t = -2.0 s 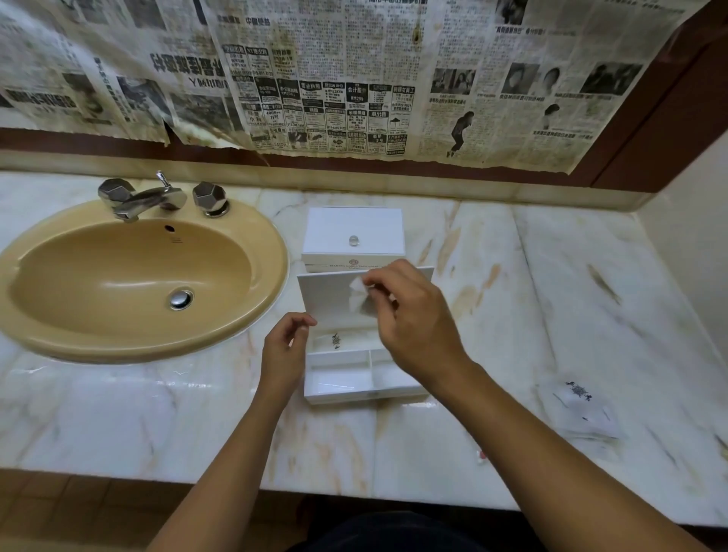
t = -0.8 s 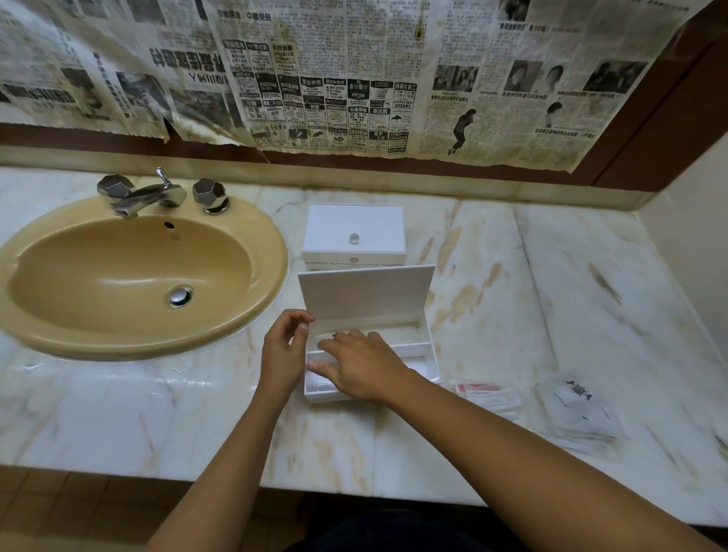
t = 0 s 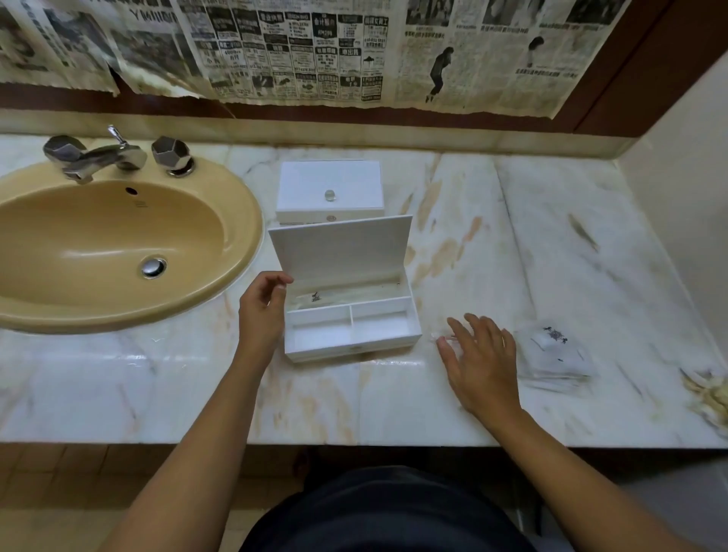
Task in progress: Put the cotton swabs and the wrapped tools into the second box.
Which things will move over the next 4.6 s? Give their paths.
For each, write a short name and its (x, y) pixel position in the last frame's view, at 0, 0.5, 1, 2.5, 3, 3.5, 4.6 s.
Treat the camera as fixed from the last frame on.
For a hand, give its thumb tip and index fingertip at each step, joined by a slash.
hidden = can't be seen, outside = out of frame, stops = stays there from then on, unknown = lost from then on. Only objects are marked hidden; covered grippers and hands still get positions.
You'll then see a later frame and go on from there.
clear cotton swab packet: hidden hidden (445, 341) (439, 338) (427, 288) (370, 326) (382, 329)
right hand: (446, 342)/(453, 327) (426, 338)/(430, 332) (482, 300)/(492, 290) (440, 325)/(430, 330) (432, 280)/(427, 283) (392, 323)/(378, 325) (428, 329)/(428, 318)

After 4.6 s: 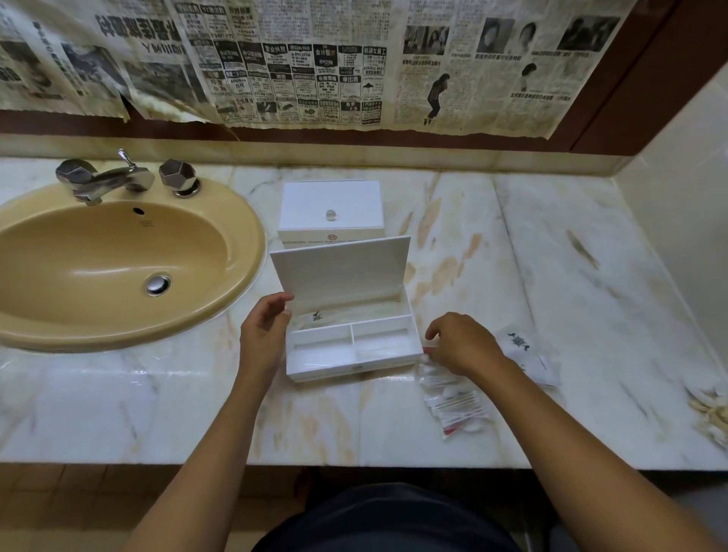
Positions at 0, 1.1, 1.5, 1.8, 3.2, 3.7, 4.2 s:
cotton swab packet with red file: (438, 354) (372, 335) (370, 349) (371, 348) (376, 342) stops
clear cotton swab packet: (444, 374) hidden hidden hidden (408, 295) (381, 344) (381, 348)
right hand: (428, 347)/(428, 336) (374, 324)/(368, 321) (369, 337)/(373, 345) (367, 333)/(365, 337) (413, 290)/(409, 287) (385, 333)/(372, 333) (386, 320)/(380, 324)

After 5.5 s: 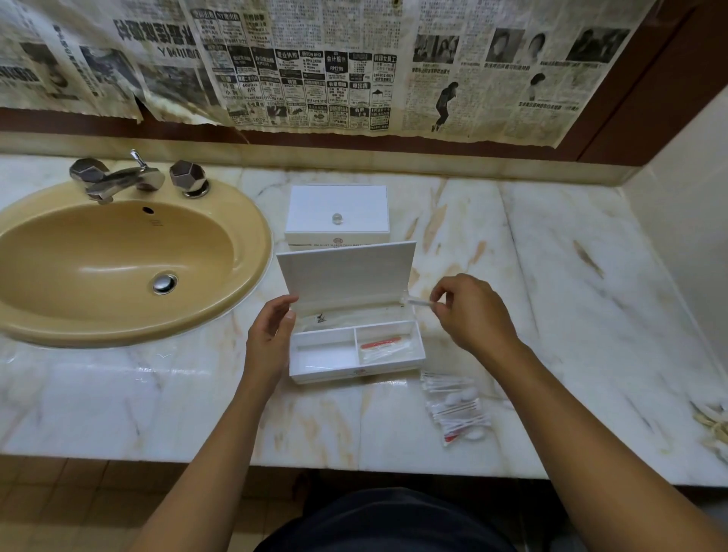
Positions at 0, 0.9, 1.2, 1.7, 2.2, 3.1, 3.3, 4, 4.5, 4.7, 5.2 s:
clear cotton swab packet: (424, 303) (392, 342) (386, 351) (386, 351) (386, 351) (386, 351) (386, 351) hidden hidden hidden hidden
clear cotton swab packet: (449, 386) (449, 386) (449, 386) (439, 387) (440, 364) (443, 345) (441, 328) (374, 344) (385, 345) stops
cotton swab packet with red file: (464, 432) (464, 432) (464, 432) (463, 433) (456, 403) stops
right hand: (436, 299)/(433, 302) (399, 324)/(392, 318) (434, 360)/(420, 329) (450, 435)/(420, 353) (442, 384)/(428, 343) (454, 335)/(447, 341) (451, 326)/(450, 331) (389, 339)/(387, 343) (401, 315)/(394, 310) (430, 319)/(425, 318) (449, 367)/(440, 360)

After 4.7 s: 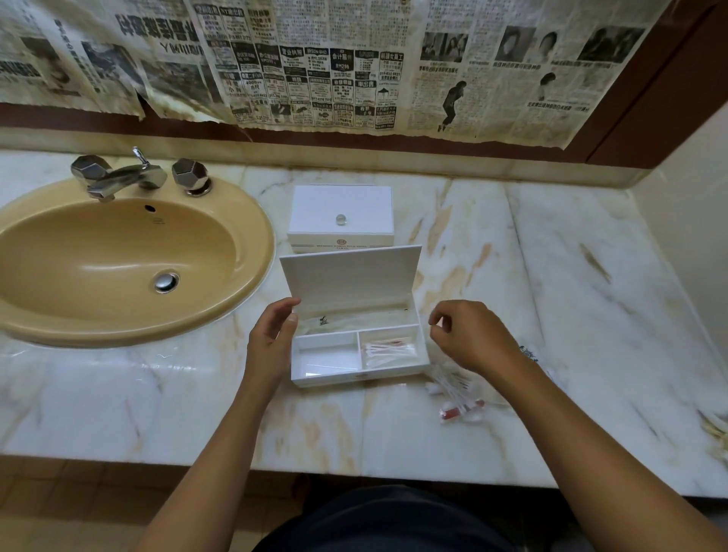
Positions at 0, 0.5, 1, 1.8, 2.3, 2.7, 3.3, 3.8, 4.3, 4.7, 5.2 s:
clear cotton swab packet: (454, 384) (443, 376) (443, 322) (380, 352) (388, 350) (388, 350) (388, 350) hidden hidden hidden hidden
clear cotton swab packet: hidden hidden (447, 372) hidden hidden (439, 363) (441, 332) (378, 347) (377, 351) (385, 344) (388, 346)
right hand: (435, 324)/(429, 322) (453, 373)/(444, 365) (445, 318)/(436, 319) (372, 352)/(380, 361) (401, 329)/(388, 325) (440, 358)/(429, 339) (444, 327)/(432, 326) (382, 336)/(379, 341) (355, 370)/(367, 355) (382, 338)/(380, 326) (436, 364)/(428, 344)

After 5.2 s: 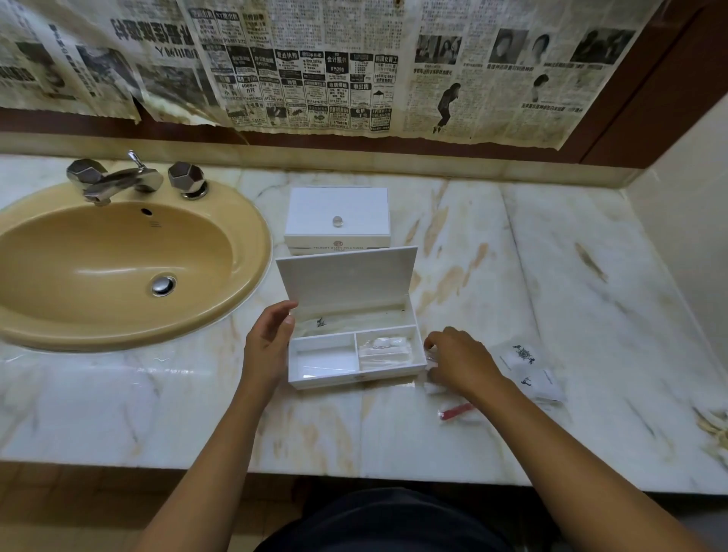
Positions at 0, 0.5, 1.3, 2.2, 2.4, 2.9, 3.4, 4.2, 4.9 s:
clear cotton swab packet: (436, 366) (436, 334) (376, 354) (386, 352) (386, 352) (386, 352) (386, 352) hidden hidden
clear cotton swab packet: (439, 388) (439, 388) (439, 388) (439, 388) (441, 388) (438, 367) (418, 320) (378, 352) (386, 351)
cotton swab packet with red file: (460, 411) (460, 411) hidden (457, 415) (457, 414) (443, 373) stops
right hand: (433, 365)/(425, 345) (441, 319)/(430, 317) (365, 355)/(383, 374) (449, 416)/(434, 359) (445, 413)/(435, 362) (439, 367)/(439, 363) (426, 325)/(424, 321) (372, 353)/(379, 352) (435, 373)/(429, 354)

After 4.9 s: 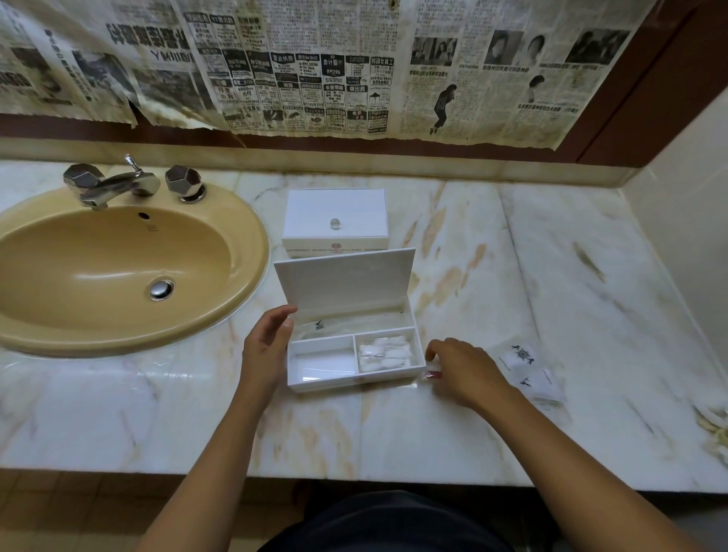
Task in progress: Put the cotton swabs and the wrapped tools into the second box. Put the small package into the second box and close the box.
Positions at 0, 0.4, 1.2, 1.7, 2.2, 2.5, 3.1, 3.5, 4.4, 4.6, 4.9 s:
cotton swab packet with red file: (438, 373) (440, 353) (378, 355) (377, 355) (387, 353) stops
stack of flat translucent packages: (530, 379) (530, 379) (530, 379) (530, 379) (530, 379) (526, 385) (455, 372) (449, 372) (465, 386) stops
small flat package with black print: (524, 364) (524, 364) (524, 364) (524, 364) (520, 365) (518, 365) (451, 354) (445, 349) (307, 358) (302, 362) (299, 363)
right hand: (434, 375)/(428, 355) (441, 347)/(435, 345) (368, 357)/(366, 344) (366, 362)/(370, 351) (463, 332)/(477, 318) (473, 353)/(502, 339) (443, 341)/(447, 314) (450, 349)/(444, 353) (327, 359)/(317, 360) (326, 360)/(315, 354) (311, 367)/(312, 366)

